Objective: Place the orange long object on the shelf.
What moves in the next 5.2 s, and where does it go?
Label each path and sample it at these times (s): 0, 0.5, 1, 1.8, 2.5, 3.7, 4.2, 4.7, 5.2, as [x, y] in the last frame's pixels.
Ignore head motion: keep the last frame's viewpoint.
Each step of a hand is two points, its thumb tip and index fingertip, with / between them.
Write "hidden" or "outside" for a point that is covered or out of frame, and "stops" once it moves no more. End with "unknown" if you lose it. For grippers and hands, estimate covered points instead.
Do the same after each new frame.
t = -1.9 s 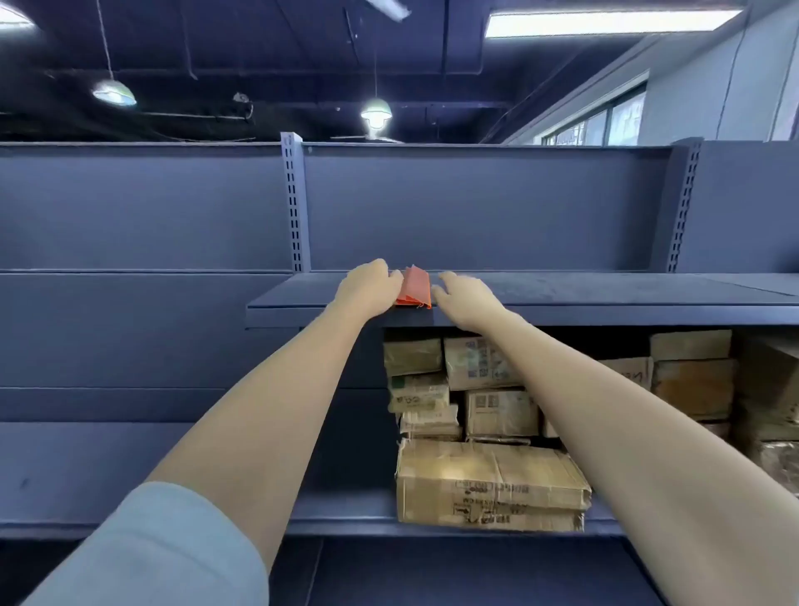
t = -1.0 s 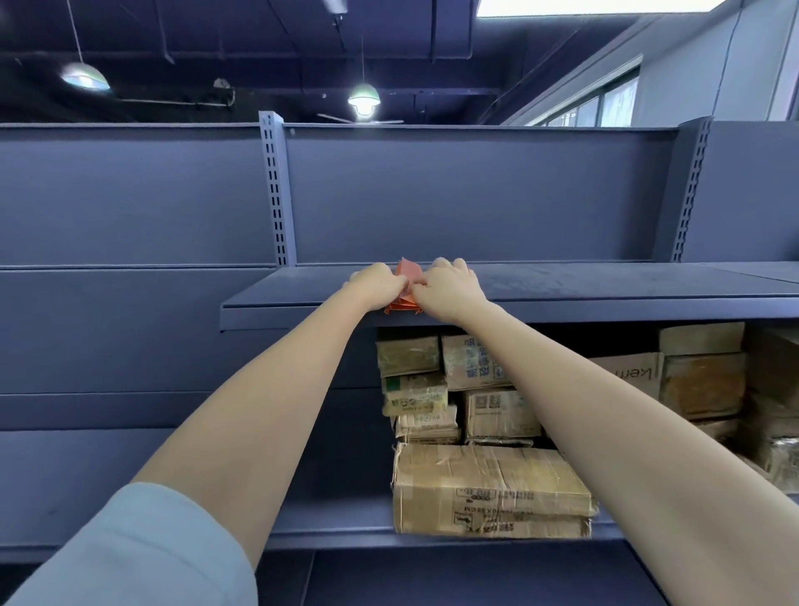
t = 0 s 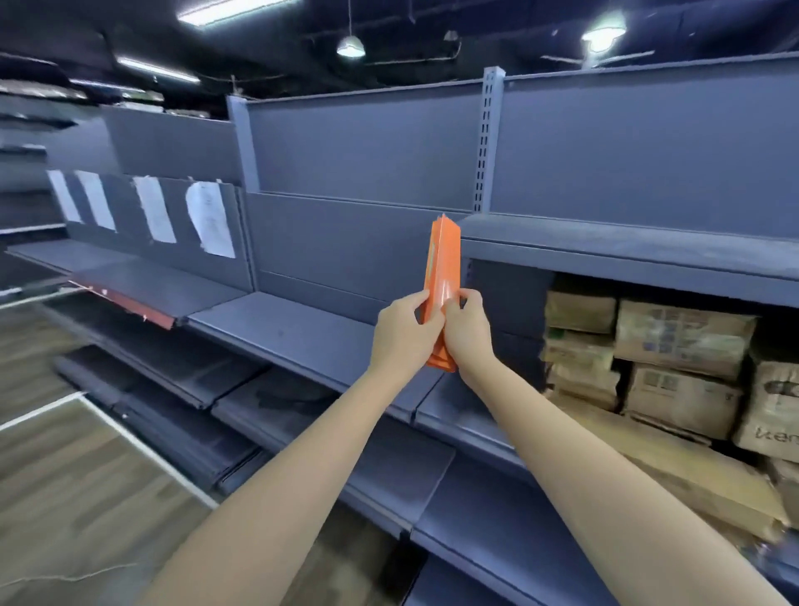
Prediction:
orange plastic strip: [442, 287] [134, 308] outside outside outside [39, 222] [41, 234] [48, 238] [49, 233]
orange plastic strip with label: hidden hidden hidden hidden hidden [44, 229] [37, 238] [56, 249] [56, 251]
left hand: [440, 298]/[438, 287] [123, 311]/[130, 291] outside outside outside [26, 224]/[35, 222] [25, 235]/[27, 235] [37, 251]/[41, 250] [37, 231]/[48, 236]
right hand: [454, 297]/[454, 289] [149, 304]/[141, 291] outside outside outside [34, 224]/[34, 224] [37, 235]/[34, 235] [46, 239]/[40, 239] [47, 235]/[48, 236]

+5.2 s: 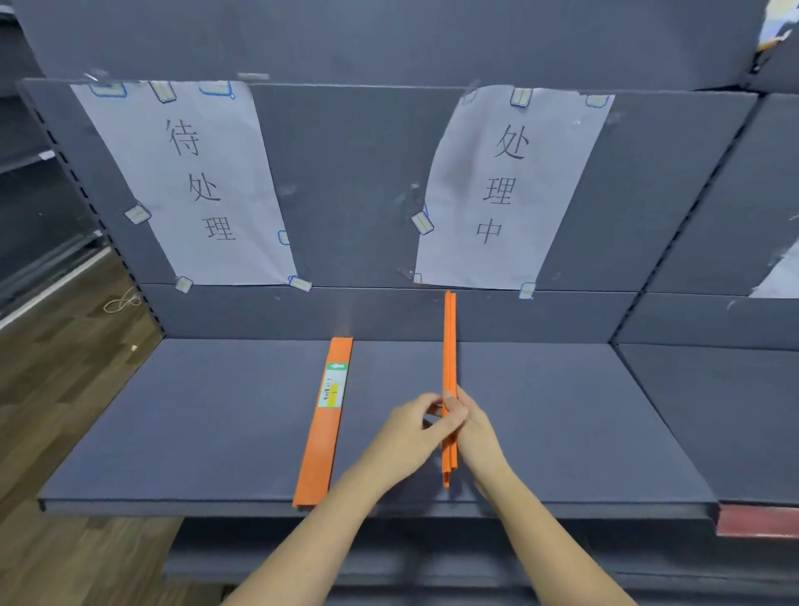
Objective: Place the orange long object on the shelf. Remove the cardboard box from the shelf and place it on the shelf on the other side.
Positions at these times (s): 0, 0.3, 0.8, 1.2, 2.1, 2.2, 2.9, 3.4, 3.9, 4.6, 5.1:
orange plastic strip: [449, 385] [552, 389] [698, 399] [722, 399] [779, 418] outside outside outside outside hidden hidden
orange plastic strip: hidden hidden [642, 404] [656, 411] [636, 418] [638, 418] [617, 403] [617, 403] [617, 403] hidden hidden
left hand: [462, 405]/[454, 397] [561, 422]/[555, 411] [689, 427]/[675, 432] [689, 431]/[701, 449] [664, 441]/[673, 459] [666, 437]/[667, 452] outside outside outside outside outside
right hand: [445, 394]/[428, 394] [553, 395]/[531, 390] [704, 407]/[674, 415] [721, 405]/[717, 425] [795, 423]/[760, 416] outside/[785, 428] outside outside outside outside unknown

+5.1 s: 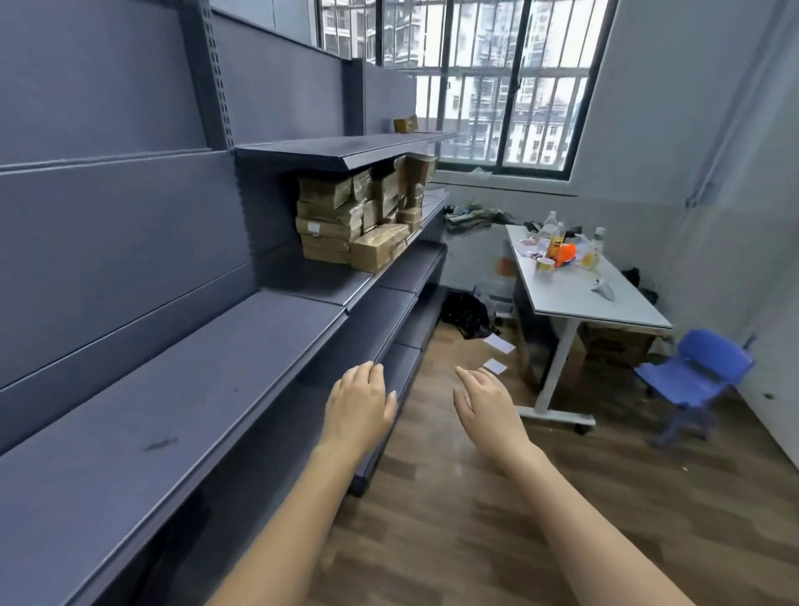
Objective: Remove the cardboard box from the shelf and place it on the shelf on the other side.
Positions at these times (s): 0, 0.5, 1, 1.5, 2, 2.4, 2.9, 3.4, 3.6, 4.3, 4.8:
large cardboard box with orange tape: [421, 169] [421, 169] [421, 169] [421, 169] [421, 169] [422, 168] [427, 166] [461, 159] [474, 158] [492, 174] [503, 208]
left hand: [393, 388]/[379, 357] [442, 257]/[434, 247] [458, 219]/[453, 211] [446, 189]/[439, 181] [435, 174]/[422, 164] [432, 169]/[413, 161] [436, 165]/[423, 155] [466, 159]/[456, 149] [477, 157]/[469, 146] [511, 160]/[511, 162] [525, 193]/[538, 196]
right hand: [458, 385]/[459, 363] [473, 262]/[474, 252] [477, 222]/[478, 215] [457, 194]/[455, 187] [443, 178]/[442, 171] [434, 166]/[430, 165] [436, 165]/[432, 159] [474, 156]/[468, 146] [490, 149]/[482, 144] [482, 165]/[472, 165] [483, 199]/[479, 195]

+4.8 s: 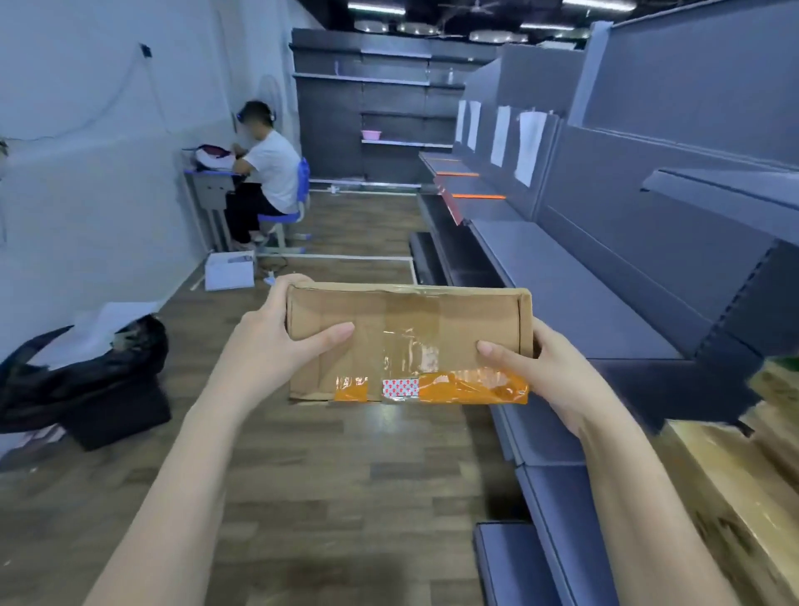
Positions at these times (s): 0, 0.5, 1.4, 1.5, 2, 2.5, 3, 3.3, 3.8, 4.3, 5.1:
large cardboard box with orange tape: [409, 344] [369, 220] [356, 148] [359, 146] [367, 131] [381, 125] [414, 124] [431, 128] [439, 128] [433, 107] [435, 119]
left hand: [353, 324]/[325, 282] [342, 216]/[318, 194] [343, 145]/[331, 133] [345, 146]/[335, 134] [356, 130]/[348, 122] [372, 126]/[369, 118] [408, 127]/[412, 121] [431, 124]/[436, 129] [443, 126]/[446, 139] [436, 119]/[445, 113] [442, 125]/[449, 119]
right hand: [477, 345]/[483, 317] [406, 208]/[406, 198] [375, 150]/[379, 144] [375, 148]/[379, 143] [379, 132]/[384, 131] [394, 124]/[398, 127] [430, 134]/[428, 133] [440, 140]/[444, 136] [439, 138]/[447, 136] [436, 112]/[445, 110] [445, 125]/[449, 130]

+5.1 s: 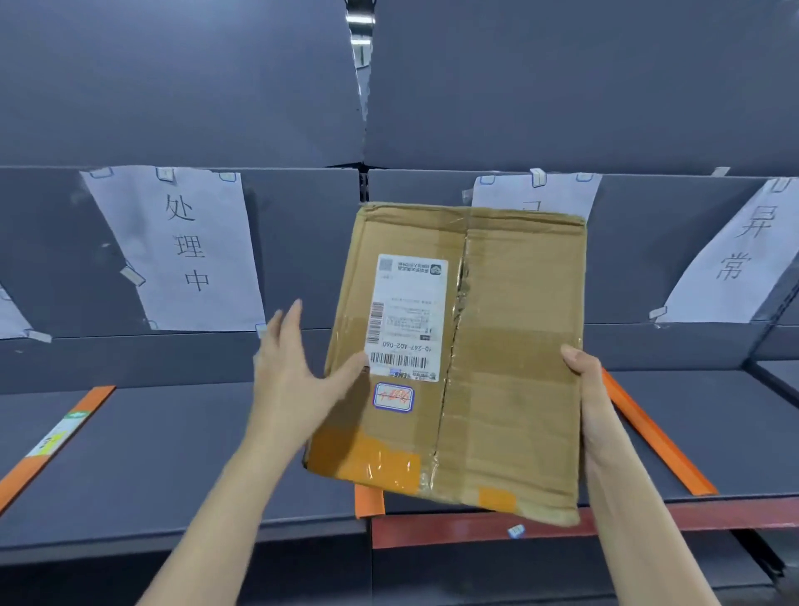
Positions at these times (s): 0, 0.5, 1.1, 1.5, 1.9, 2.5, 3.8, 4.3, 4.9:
large cardboard box with orange tape: [452, 357] [405, 398] [451, 352] [451, 359] [286, 387] [133, 441] [177, 410] stops
left hand: [367, 349]/[308, 296] [371, 387]/[400, 286] [386, 354]/[297, 289] [379, 370]/[355, 324] [196, 401]/[181, 363] [37, 443]/[44, 428] [449, 382]/[456, 349] outside outside
right hand: [556, 346]/[521, 346] [485, 381]/[507, 227] [532, 347]/[529, 322] [544, 355]/[534, 337] [357, 363]/[356, 353] [184, 410]/[184, 412] [534, 426]/[554, 400] outside unknown

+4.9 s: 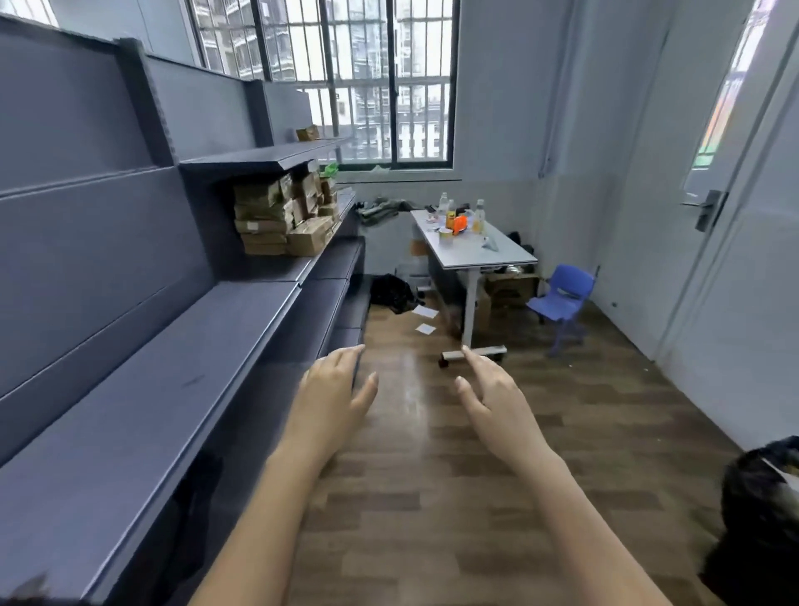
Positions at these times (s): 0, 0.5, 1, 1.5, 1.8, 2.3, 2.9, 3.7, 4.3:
small crumpled cardboard box: hidden [329, 185] [329, 185] [329, 185] [329, 185] [327, 182] [335, 175] [355, 175] [390, 197]
left hand: [377, 371]/[362, 344] [395, 233]/[389, 222] [382, 198]/[376, 191] [366, 181]/[360, 174] [353, 176]/[345, 171] [335, 181]/[327, 177] [341, 172]/[331, 167] [367, 171]/[368, 159] [403, 192]/[414, 177]
right hand: [456, 377]/[462, 343] [431, 235]/[431, 223] [404, 202]/[404, 195] [381, 185]/[380, 179] [362, 177]/[359, 172] [335, 181]/[332, 172] [346, 169]/[335, 168] [359, 173]/[344, 163] [385, 194]/[368, 183]

